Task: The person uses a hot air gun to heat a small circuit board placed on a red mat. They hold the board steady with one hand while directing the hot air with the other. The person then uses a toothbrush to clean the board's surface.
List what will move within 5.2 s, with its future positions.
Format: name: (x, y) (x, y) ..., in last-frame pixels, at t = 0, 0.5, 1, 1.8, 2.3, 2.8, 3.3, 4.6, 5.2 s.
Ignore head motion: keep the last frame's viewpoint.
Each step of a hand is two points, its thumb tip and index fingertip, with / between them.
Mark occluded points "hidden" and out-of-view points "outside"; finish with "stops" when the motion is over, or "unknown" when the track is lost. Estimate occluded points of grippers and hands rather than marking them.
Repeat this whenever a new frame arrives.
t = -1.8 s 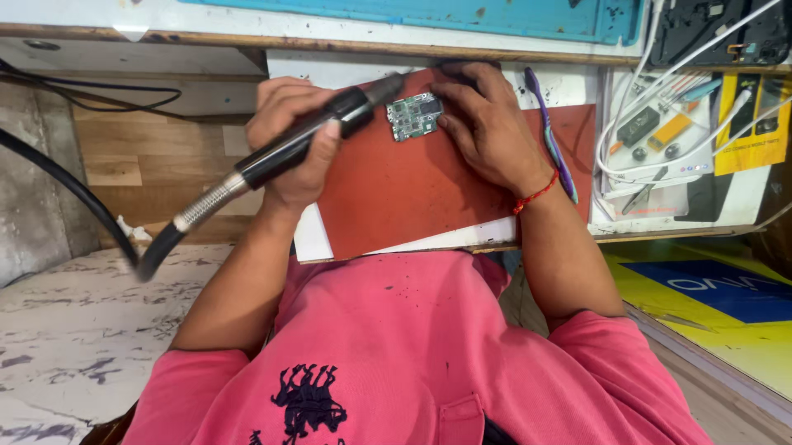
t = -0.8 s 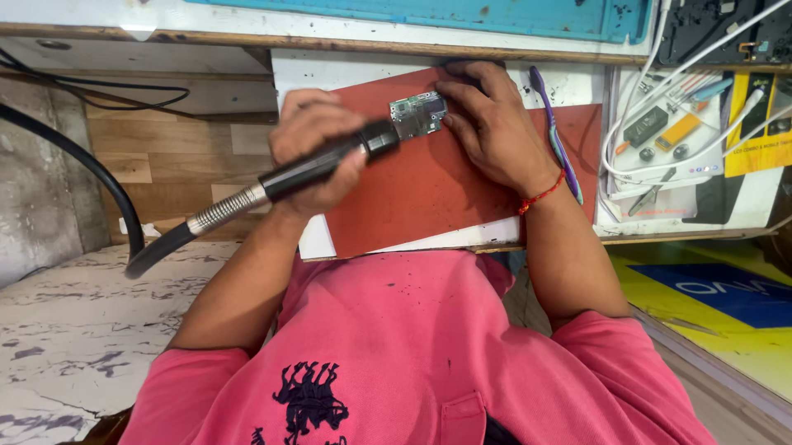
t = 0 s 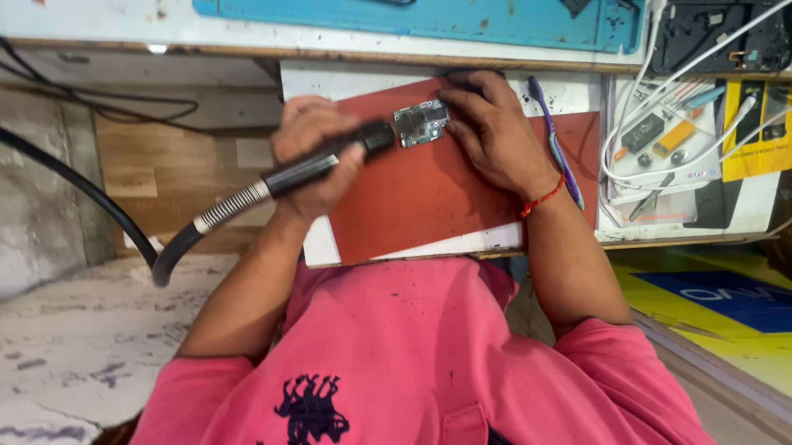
black hot air gun: (332, 158) (326, 155) (337, 160) (336, 160) (326, 159) (331, 140) (321, 132) (336, 168) (328, 156)
left hand: (368, 159)/(359, 131) (364, 153)/(357, 125) (371, 158)/(361, 129) (361, 149)/(353, 126) (354, 148)/(345, 127) (362, 141)/(353, 118) (355, 131)/(346, 108) (362, 160)/(354, 133) (362, 160)/(352, 132)

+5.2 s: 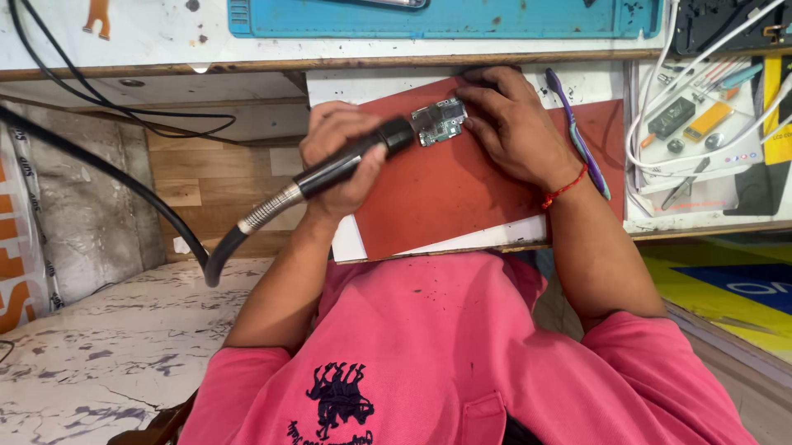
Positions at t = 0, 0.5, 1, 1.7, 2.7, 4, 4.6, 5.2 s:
black hot air gun: (356, 156) (366, 171) (357, 169) (357, 155) (359, 173) (361, 175) (350, 152) (352, 158)

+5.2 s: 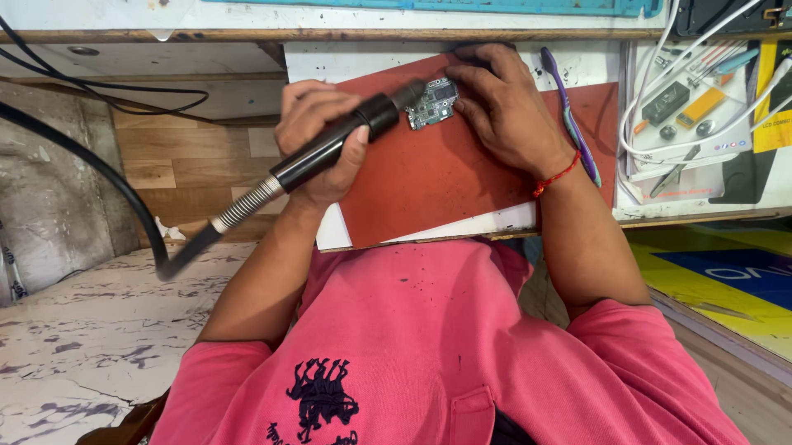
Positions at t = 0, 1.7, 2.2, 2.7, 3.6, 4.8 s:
purple toothbrush: (570, 117) (570, 117) (570, 117) (566, 122) (454, 130) (443, 157)
right hand: (456, 105)/(450, 70) (484, 70)/(535, 0) (603, 123)/(632, 112) (558, 115)/(565, 109) (461, 149)/(451, 112) (458, 153)/(429, 112)

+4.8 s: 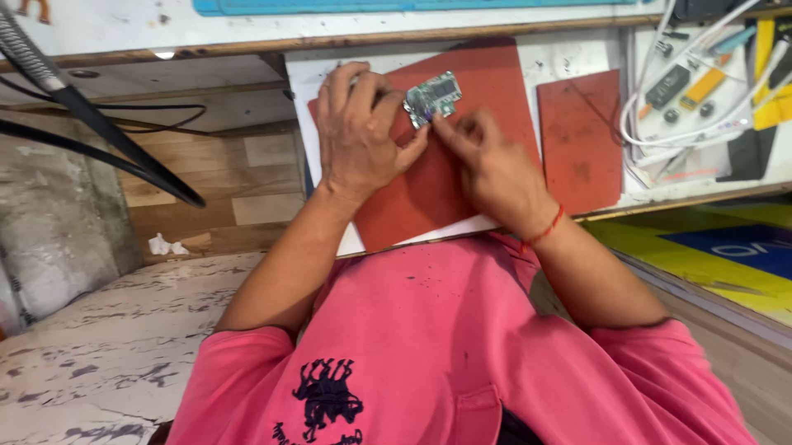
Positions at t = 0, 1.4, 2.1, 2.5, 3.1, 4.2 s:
purple toothbrush: (468, 153) (470, 121) (480, 123) (475, 122) (464, 149) (480, 135)

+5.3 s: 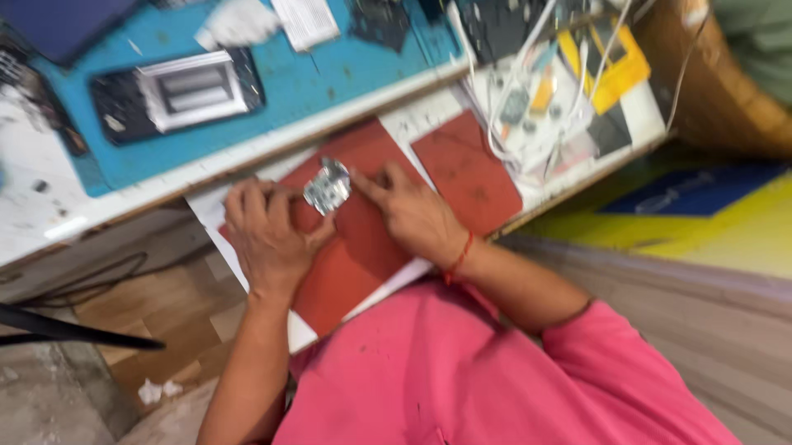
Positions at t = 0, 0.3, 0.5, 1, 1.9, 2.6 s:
purple toothbrush: (377, 195) (372, 217) (374, 207) (370, 226) (377, 209) (370, 190)
right hand: (385, 205)/(351, 174) (385, 218)/(344, 198) (385, 213)/(346, 182) (380, 223)/(337, 197) (378, 212)/(340, 195) (380, 194)/(339, 174)

